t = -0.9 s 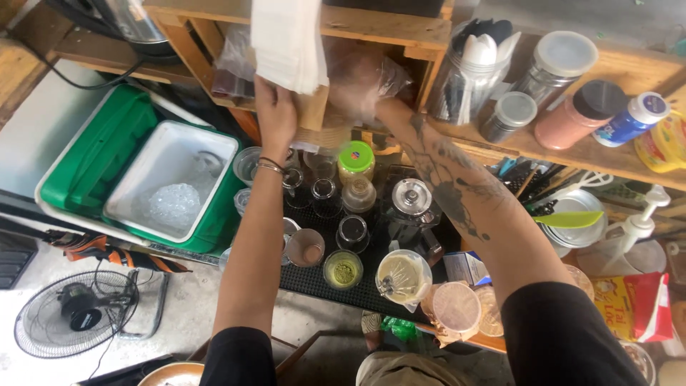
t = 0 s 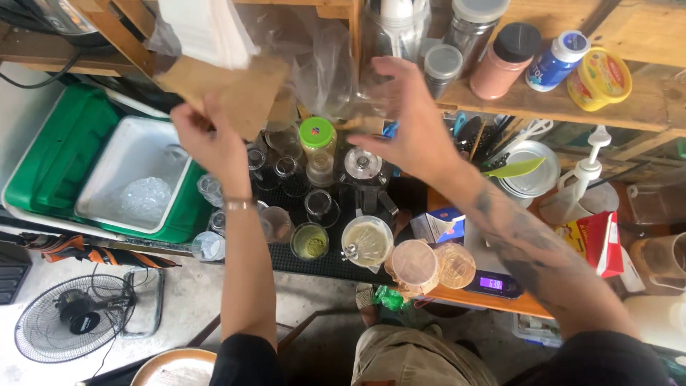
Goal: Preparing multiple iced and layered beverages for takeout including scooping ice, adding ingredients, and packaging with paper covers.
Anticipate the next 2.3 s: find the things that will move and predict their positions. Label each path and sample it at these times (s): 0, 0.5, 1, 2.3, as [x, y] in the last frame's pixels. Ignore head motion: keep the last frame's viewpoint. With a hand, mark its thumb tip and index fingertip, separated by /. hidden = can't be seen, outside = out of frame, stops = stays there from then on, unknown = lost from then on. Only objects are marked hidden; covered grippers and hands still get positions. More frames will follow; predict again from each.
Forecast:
brown paper sheet: [225, 91] [310, 265] [649, 321] [607, 316]
clear plastic cup lid: [373, 99] outside outside [615, 331]
left hand: [213, 95]/[208, 108] [351, 218]/[345, 207] [629, 351]/[644, 350] [563, 303]/[556, 307]
right hand: [355, 139]/[383, 64] outside/[667, 367] outside [589, 336]/[616, 308]

